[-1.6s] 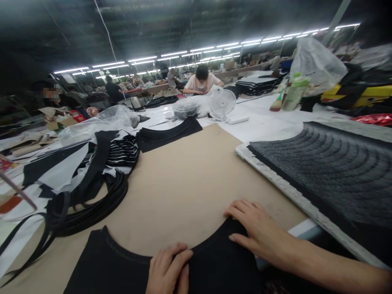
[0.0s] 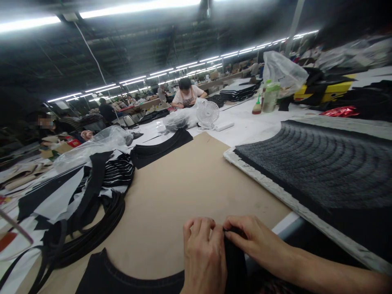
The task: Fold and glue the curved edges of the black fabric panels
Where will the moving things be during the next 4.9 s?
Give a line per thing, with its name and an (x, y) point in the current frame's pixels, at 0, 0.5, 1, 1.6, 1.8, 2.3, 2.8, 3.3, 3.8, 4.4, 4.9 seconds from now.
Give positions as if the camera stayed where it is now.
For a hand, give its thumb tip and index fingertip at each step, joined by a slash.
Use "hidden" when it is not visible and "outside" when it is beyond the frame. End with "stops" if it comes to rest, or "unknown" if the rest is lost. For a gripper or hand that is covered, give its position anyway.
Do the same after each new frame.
black curved fabric panel: (171, 286) (171, 290) (171, 291) outside (165, 292) (174, 286) (178, 283) (178, 281) (178, 279) (177, 281) (172, 280)
left hand: (217, 231)/(226, 230) (215, 232)/(225, 235) (216, 235)/(224, 232) (212, 234)/(221, 237) (210, 225)/(216, 233) (218, 245)/(227, 232) (219, 250)/(226, 229) (222, 246)/(228, 228) (223, 249)/(228, 228) (219, 239)/(223, 230) (220, 233)/(223, 235)
right hand: (226, 234)/(224, 242) (226, 236)/(225, 245) (225, 237)/(224, 245) (227, 240)/(226, 249) (229, 236)/(229, 244) (241, 223)/(227, 219) (234, 224)/(231, 230) (237, 224)/(230, 232) (237, 222)/(228, 230) (238, 235)/(228, 225) (235, 235)/(236, 235)

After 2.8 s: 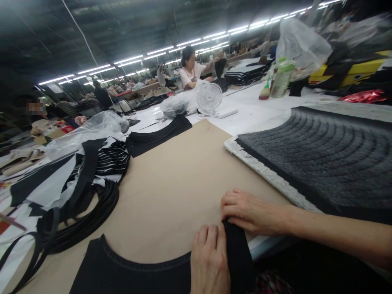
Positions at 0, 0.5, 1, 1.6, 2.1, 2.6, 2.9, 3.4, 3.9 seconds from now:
black curved fabric panel: (168, 277) (168, 276) (168, 274) (167, 275) (162, 276) (163, 282) (164, 285) stops
left hand: (214, 243)/(222, 223) (217, 241)/(225, 223) (217, 243)/(224, 222) (215, 233)/(219, 223) (216, 228)/(218, 230) (219, 229)/(227, 228) (222, 230)/(230, 236) (222, 234)/(231, 230) (224, 233)/(231, 235)
right hand: (231, 219)/(227, 225) (234, 219)/(227, 227) (235, 217)/(224, 225) (235, 230)/(225, 219) (232, 232)/(233, 231) (231, 232)/(229, 241) (232, 233)/(230, 244) (233, 236)/(234, 243) (235, 236)/(237, 248)

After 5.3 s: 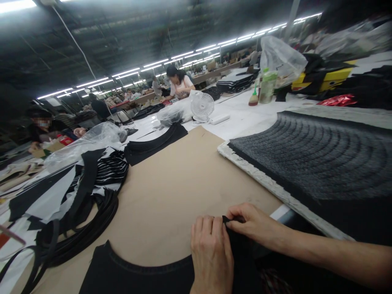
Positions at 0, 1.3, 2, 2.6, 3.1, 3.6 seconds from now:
black curved fabric panel: (170, 278) (173, 273) (175, 268) stops
left hand: (217, 225)/(226, 224) (216, 233)/(223, 218) (215, 236)/(222, 219) (217, 237)/(224, 220) (220, 238)/(226, 218) (221, 239)/(225, 219)
right hand: (230, 226)/(234, 232) (230, 215)/(224, 220) (228, 213)/(227, 219) (231, 213)/(232, 223) (233, 214)/(224, 218) (237, 214)/(226, 222)

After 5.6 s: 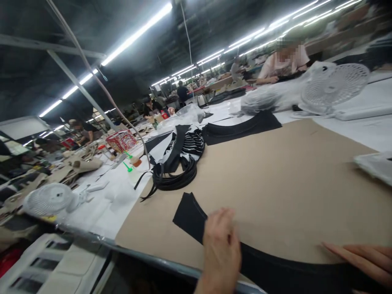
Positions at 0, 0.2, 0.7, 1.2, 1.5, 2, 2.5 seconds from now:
black curved fabric panel: hidden (235, 249) (257, 210) (242, 140) (238, 134) stops
left hand: (229, 226)/(232, 211) (181, 205)/(179, 199) (195, 181)/(191, 180) (211, 134)/(208, 134) (213, 135)/(210, 133) (225, 149)/(228, 147) (309, 181)/(316, 176)

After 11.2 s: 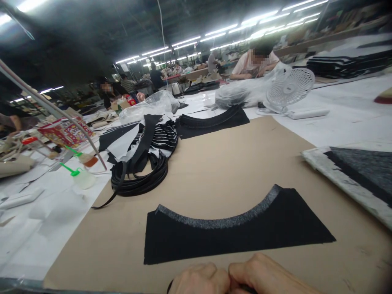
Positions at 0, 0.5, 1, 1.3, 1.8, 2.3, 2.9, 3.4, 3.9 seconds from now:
narrow black strip: (228, 287) (229, 285) (228, 271) (235, 270) (232, 270) (229, 237) (226, 228) stops

